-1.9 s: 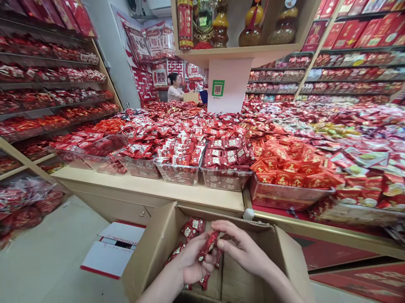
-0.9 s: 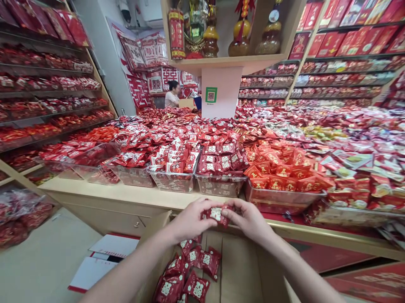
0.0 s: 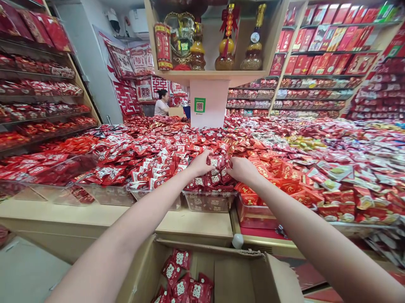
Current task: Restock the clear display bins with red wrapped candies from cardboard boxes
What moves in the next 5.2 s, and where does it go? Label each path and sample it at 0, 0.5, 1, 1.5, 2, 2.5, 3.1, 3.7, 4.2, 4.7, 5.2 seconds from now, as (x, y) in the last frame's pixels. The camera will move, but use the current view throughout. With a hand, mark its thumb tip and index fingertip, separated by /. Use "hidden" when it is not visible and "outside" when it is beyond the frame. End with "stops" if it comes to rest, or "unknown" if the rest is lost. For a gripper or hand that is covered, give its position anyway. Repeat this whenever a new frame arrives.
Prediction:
dark red wrapped candy packet: (219, 163) (218, 150) (219, 164) (222, 166) (225, 167) (227, 168) hidden hidden hidden hidden hidden
dark red wrapped candy packet: hidden hidden hidden hidden hidden hidden hidden (204, 297) (214, 272) (216, 268) (216, 271)
left hand: (215, 168)/(215, 154) (217, 153)/(216, 150) (215, 166)/(214, 163) (219, 164)/(222, 156) (224, 167)/(220, 157) (224, 163)/(219, 156) (205, 236)/(212, 226) (207, 287)/(203, 260) (213, 257)/(208, 238) (213, 265)/(207, 244) (213, 264)/(215, 245)
right hand: (228, 167)/(230, 162) (218, 157)/(224, 156) (229, 171)/(229, 164) (229, 171)/(231, 168) (229, 174)/(232, 171) (227, 177)/(231, 171) outside/(195, 285) outside/(205, 286) (223, 274)/(224, 260) (227, 270)/(228, 272) (232, 260)/(230, 251)

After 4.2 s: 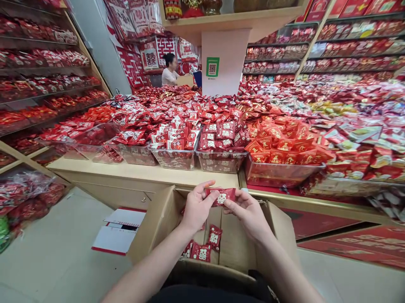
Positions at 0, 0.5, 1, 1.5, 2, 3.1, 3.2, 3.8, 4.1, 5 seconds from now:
dark red wrapped candy packet: (220, 197) (222, 197) (222, 198) (221, 206) (222, 204) (216, 204) (215, 200) (224, 134) (226, 134) (233, 135)
left hand: (220, 192)/(215, 182) (219, 198)/(214, 187) (220, 195)/(221, 186) (220, 200)/(222, 200) (220, 199)/(220, 197) (219, 201)/(218, 198) (216, 198)/(214, 197) (225, 135)/(220, 131) (226, 134)/(224, 133) (235, 136)/(232, 132)
right hand: (227, 202)/(228, 196) (230, 201)/(231, 204) (234, 196)/(233, 191) (230, 202)/(227, 202) (231, 200)/(228, 199) (221, 208)/(223, 202) (222, 205)/(225, 197) (229, 141)/(229, 138) (229, 143)/(229, 139) (241, 132)/(240, 130)

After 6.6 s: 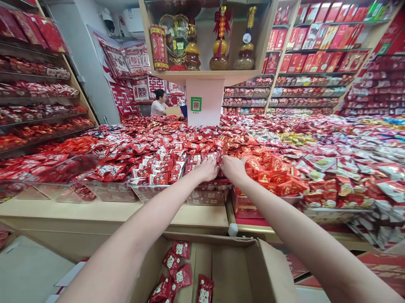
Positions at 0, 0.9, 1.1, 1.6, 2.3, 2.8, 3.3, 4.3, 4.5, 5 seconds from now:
dark red wrapped candy packet: (204, 291) (201, 290) (200, 290) (215, 262) (210, 275) (199, 253) (202, 251) (195, 166) (196, 170) hidden
left hand: (220, 167)/(217, 161) (196, 292)/(210, 280) outside/(193, 266) (216, 259)/(209, 242) (215, 280)/(215, 256) (204, 251)/(196, 237) (201, 253)/(195, 227) (198, 171)/(195, 161) (201, 166)/(196, 158) (216, 167)/(212, 160)
right hand: (224, 164)/(224, 165) outside (200, 300)/(196, 292) (223, 245)/(226, 255) (215, 266)/(216, 266) (215, 247)/(217, 239) (209, 260)/(213, 239) (224, 269)/(224, 270) (224, 271)/(224, 272) (222, 276)/(224, 278)

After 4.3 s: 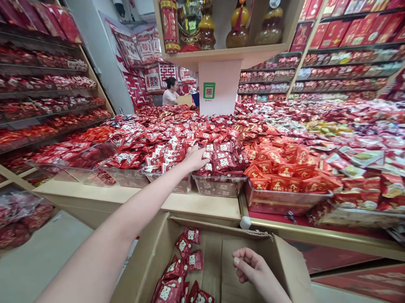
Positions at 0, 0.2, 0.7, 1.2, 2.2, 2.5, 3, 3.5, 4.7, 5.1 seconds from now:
dark red wrapped candy packet: hidden hidden hidden hidden hidden hidden hidden (195, 268) (209, 244) (215, 243)
left hand: (209, 160)/(206, 150) (212, 155)/(207, 147) (229, 157)/(225, 149) unknown
right hand: (234, 258)/(234, 258) (234, 259)/(234, 260) (232, 264)/(233, 265) (230, 267)/(233, 270) (215, 293)/(211, 274) unknown

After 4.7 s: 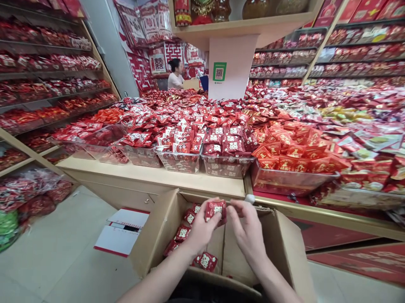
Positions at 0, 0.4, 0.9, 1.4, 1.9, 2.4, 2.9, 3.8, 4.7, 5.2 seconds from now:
dark red wrapped candy packet: (215, 210) (222, 209) (224, 212) (219, 216) (216, 224) (207, 149) (213, 146) stops
dark red wrapped candy packet: (206, 262) (206, 262) (206, 262) (206, 262) (206, 262) (206, 262) (206, 262) (206, 262) (206, 262) (208, 248)
left hand: (221, 212)/(219, 200) (225, 208)/(223, 197) (217, 199)/(224, 197) (224, 215)/(222, 205) (220, 220)/(220, 210) (202, 149)/(197, 138) (208, 144)/(209, 138) (220, 140)/(216, 133) (242, 140)/(242, 133) (203, 237)/(213, 218)
right hand: (228, 210)/(228, 205) (234, 202)/(235, 209) (237, 203)/(235, 211) (228, 212)/(227, 212) (218, 229)/(217, 223) (228, 226)/(228, 228) (225, 235)/(226, 237) (223, 241)/(224, 242) (222, 249)/(220, 247) (214, 262)/(205, 241)

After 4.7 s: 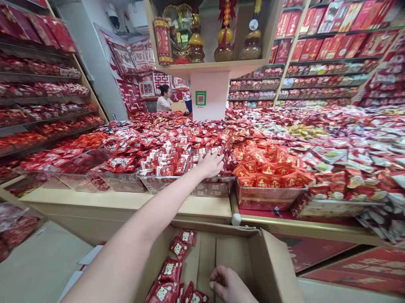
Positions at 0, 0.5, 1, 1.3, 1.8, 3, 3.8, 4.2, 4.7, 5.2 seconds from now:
dark red wrapped candy packet: (198, 297) (199, 282) (201, 270) (201, 263) (203, 265) (202, 252) (213, 230) (205, 235) (191, 235) (205, 156)
left hand: (224, 162)/(224, 154) (193, 273)/(203, 247) (187, 268)/(193, 261) (201, 249)/(201, 254) (202, 252)/(205, 251) (201, 247)/(198, 245) (208, 221)/(208, 217) (204, 229)/(206, 229) (184, 229)/(191, 227) (178, 252)/(181, 253)
right hand: (214, 286)/(211, 284) outside/(196, 278) (193, 298)/(191, 295) (195, 261)/(197, 263) (199, 258)/(202, 265) (200, 259)/(203, 246) (219, 226)/(218, 224) (212, 239)/(213, 224) (201, 236)/(201, 234) (212, 160)/(212, 158)

